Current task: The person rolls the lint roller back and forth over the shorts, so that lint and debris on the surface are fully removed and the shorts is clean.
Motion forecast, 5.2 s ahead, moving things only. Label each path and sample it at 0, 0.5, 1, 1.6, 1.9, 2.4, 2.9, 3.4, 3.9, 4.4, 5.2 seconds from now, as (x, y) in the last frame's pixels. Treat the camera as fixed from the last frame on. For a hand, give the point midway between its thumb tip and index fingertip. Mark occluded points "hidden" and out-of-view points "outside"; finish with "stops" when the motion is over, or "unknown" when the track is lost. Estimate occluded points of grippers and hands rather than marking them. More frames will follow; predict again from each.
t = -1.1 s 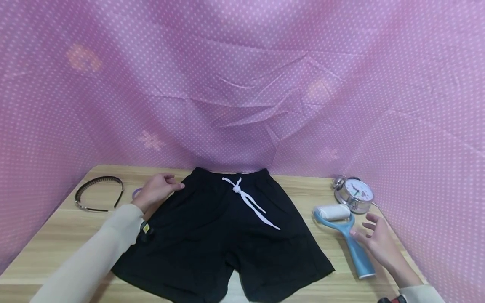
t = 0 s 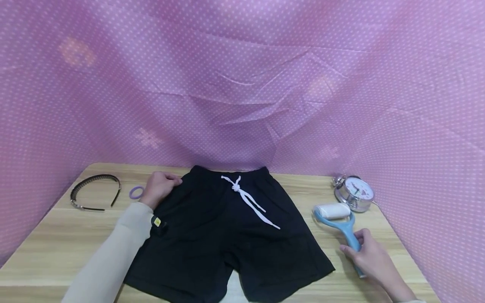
blue lint roller with white roll: (346, 227) (347, 217) (325, 179) (244, 155) (213, 159) (206, 165) (205, 170) (207, 171) (210, 171) (213, 172) (223, 171)
right hand: (342, 240) (350, 226) (327, 187) (248, 160) (219, 163) (211, 167) (209, 172) (211, 175) (214, 175) (218, 174) (228, 174)

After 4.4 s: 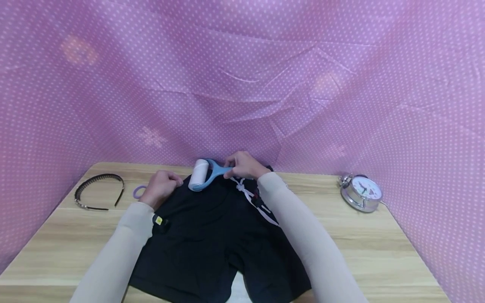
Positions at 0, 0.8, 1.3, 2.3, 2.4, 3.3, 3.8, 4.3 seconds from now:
blue lint roller with white roll: (217, 171) (227, 170) (232, 171) (241, 170) (242, 170) (252, 170) (255, 170) (258, 170)
right hand: (222, 174) (231, 173) (237, 173) (246, 172) (247, 173) (257, 173) (259, 173) (262, 173)

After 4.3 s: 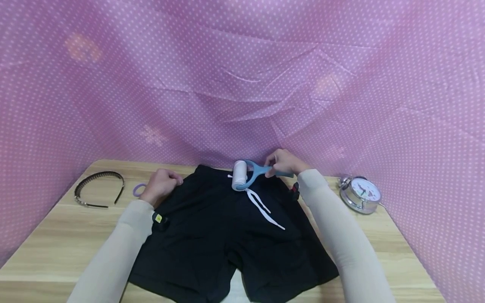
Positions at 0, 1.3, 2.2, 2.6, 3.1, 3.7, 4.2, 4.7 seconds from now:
blue lint roller with white roll: (258, 170) (265, 171) (276, 173) (280, 173) (286, 173) (292, 175) (300, 177) (310, 177)
right hand: (262, 173) (269, 173) (280, 176) (285, 176) (289, 177) (297, 179) (306, 181) (316, 182)

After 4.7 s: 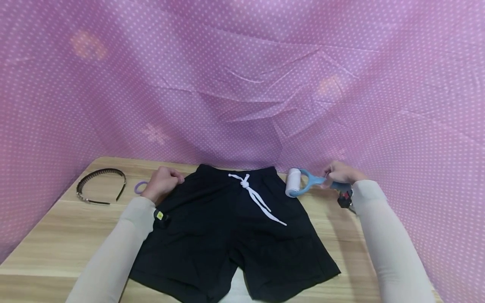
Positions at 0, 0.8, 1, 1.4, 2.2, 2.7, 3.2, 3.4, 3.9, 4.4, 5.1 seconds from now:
blue lint roller with white roll: (312, 180) (328, 181) (323, 172) (282, 155) (191, 188) (186, 195) (188, 197) (190, 198) (199, 198) (207, 198) (214, 199)
left hand: (180, 180) (180, 183) (177, 192) (163, 207) (152, 218) (144, 219) (150, 216) stops
right hand: (319, 185) (334, 186) (330, 177) (288, 164) (199, 191) (194, 198) (196, 200) (198, 201) (206, 201) (214, 201) (221, 202)

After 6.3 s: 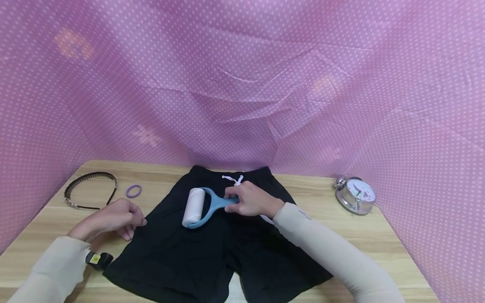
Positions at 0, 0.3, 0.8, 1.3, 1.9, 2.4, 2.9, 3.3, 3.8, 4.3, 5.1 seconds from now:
blue lint roller with white roll: (216, 202) (219, 202) (225, 203) (233, 203) (251, 204) (260, 203) (268, 202) (271, 202) (275, 201) (278, 201) (289, 200)
right hand: (224, 205) (227, 206) (233, 206) (241, 207) (258, 207) (268, 206) (275, 205) (279, 205) (282, 205) (285, 205) (295, 205)

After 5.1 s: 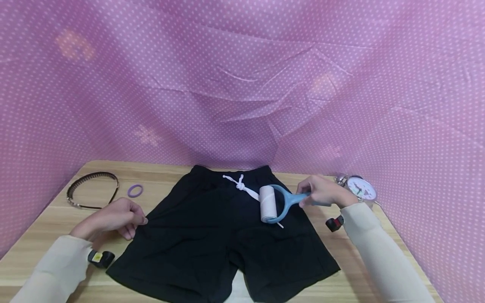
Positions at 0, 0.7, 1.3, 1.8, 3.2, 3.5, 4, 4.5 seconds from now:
blue lint roller with white roll: (289, 199) (303, 198) (318, 200) (331, 202) (232, 203) (171, 245) (162, 248) (162, 247)
left hand: (142, 222) (141, 222) (141, 222) (140, 222) (129, 241) (129, 243) stops
right hand: (296, 203) (311, 202) (326, 205) (340, 207) (241, 209) (184, 248) (173, 250) (173, 251)

